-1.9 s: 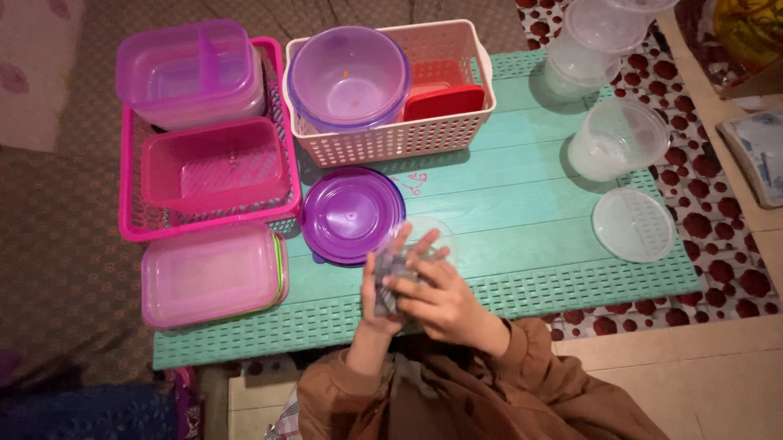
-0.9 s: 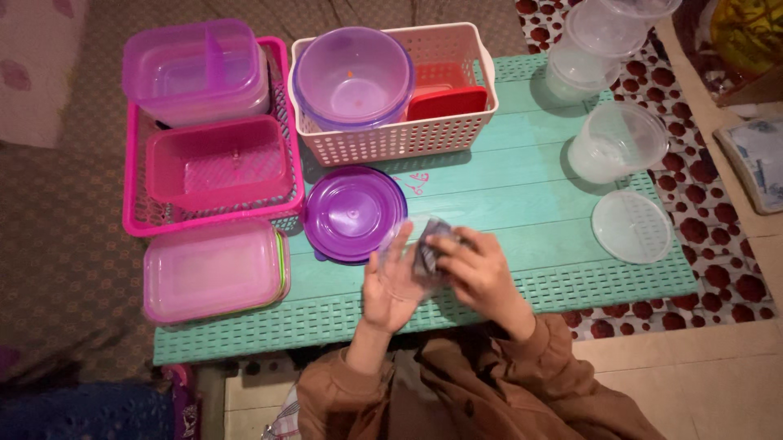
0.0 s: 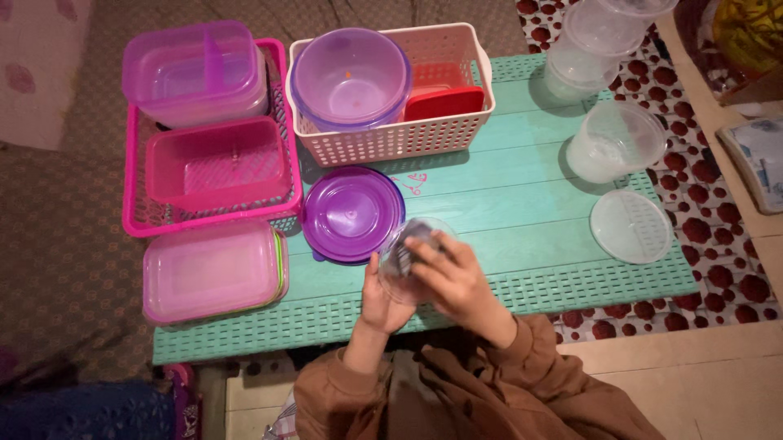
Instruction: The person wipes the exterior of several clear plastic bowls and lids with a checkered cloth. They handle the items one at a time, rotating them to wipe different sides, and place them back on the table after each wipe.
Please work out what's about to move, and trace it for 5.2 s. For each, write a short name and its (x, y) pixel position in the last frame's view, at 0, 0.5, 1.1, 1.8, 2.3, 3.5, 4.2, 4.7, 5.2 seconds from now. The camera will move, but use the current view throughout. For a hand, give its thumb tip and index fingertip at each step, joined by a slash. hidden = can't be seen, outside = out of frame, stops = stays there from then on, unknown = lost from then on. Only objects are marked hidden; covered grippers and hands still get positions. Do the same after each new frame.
clear round plastic lid: (417, 260) (416, 262) (406, 251) (433, 251) (412, 252) (411, 252) stops
checkered cloth: (412, 246) (431, 236) (413, 271) (447, 244) (433, 241) (397, 262) (434, 224) (434, 231) (423, 249)
left hand: (373, 249)/(415, 229) (376, 249)/(414, 225) (352, 253)/(383, 213) (362, 279)/(394, 221) (375, 256)/(383, 219) (352, 253)/(387, 216) (361, 254)/(384, 217) (356, 253)/(380, 217) (354, 253)/(376, 216)
right hand: (425, 278)/(418, 263) (443, 268)/(435, 255) (428, 300)/(420, 279) (464, 245)/(463, 228) (451, 263)/(455, 236) (401, 284)/(393, 266) (436, 258)/(428, 230) (441, 258)/(431, 238) (438, 272)/(425, 257)

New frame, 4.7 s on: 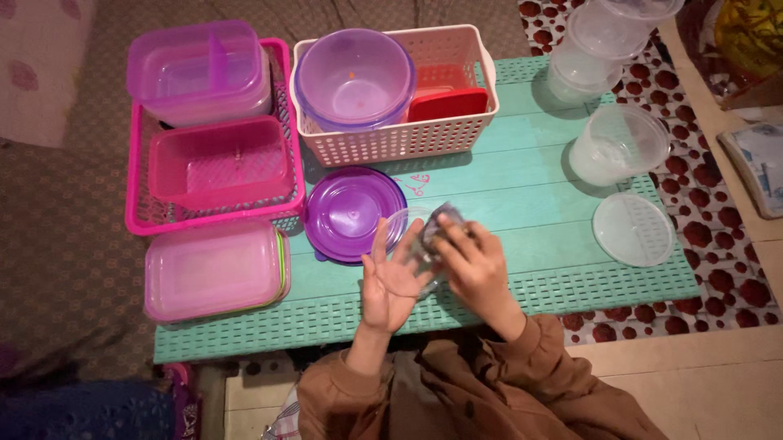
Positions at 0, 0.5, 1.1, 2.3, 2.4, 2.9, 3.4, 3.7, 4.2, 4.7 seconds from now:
checkered cloth: (438, 232) (426, 250) (441, 248) (402, 282) (399, 290) (396, 280) (401, 274) (423, 236) (423, 237) (437, 229)
left hand: (360, 254)/(384, 217) (358, 253)/(380, 217) (354, 255)/(371, 217) (359, 257)/(382, 220) (358, 257)/(381, 221) (357, 259)/(384, 222) (362, 257)/(392, 220) (376, 259)/(406, 223) stops
right hand: (445, 259)/(435, 239) (442, 273)/(429, 258) (449, 273)/(439, 260) (416, 304)/(402, 291) (418, 311)/(402, 299) (414, 299)/(395, 288) (415, 292)/(400, 279) (435, 262)/(423, 235) (430, 269)/(419, 239) (439, 264)/(429, 234)

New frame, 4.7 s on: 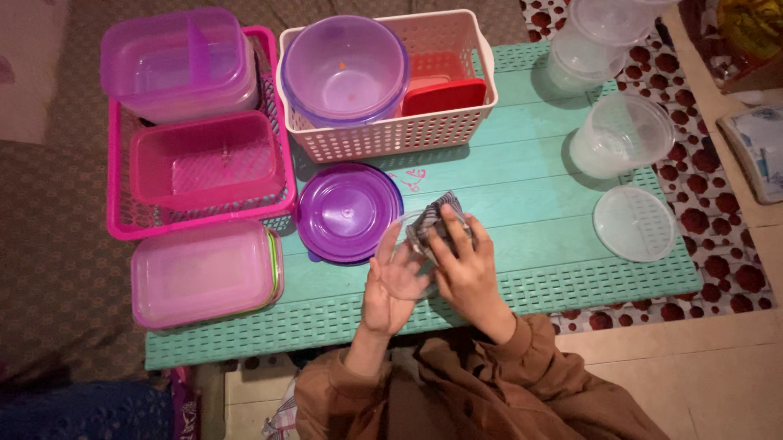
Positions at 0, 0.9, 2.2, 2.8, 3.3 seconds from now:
clear round plastic lid: (412, 255) (410, 250) (495, 279) (669, 233) (669, 211)
checkered cloth: (434, 224) (403, 286) (449, 235) stops
left hand: (371, 258)/(397, 220) (353, 258)/(379, 220) (519, 335)/(517, 310) (653, 262)/(675, 251) (653, 245)/(672, 234)
right hand: (437, 263)/(426, 233) (420, 307)/(401, 294) (543, 263)/(519, 235) (712, 239)/(721, 223) (711, 227)/(718, 210)

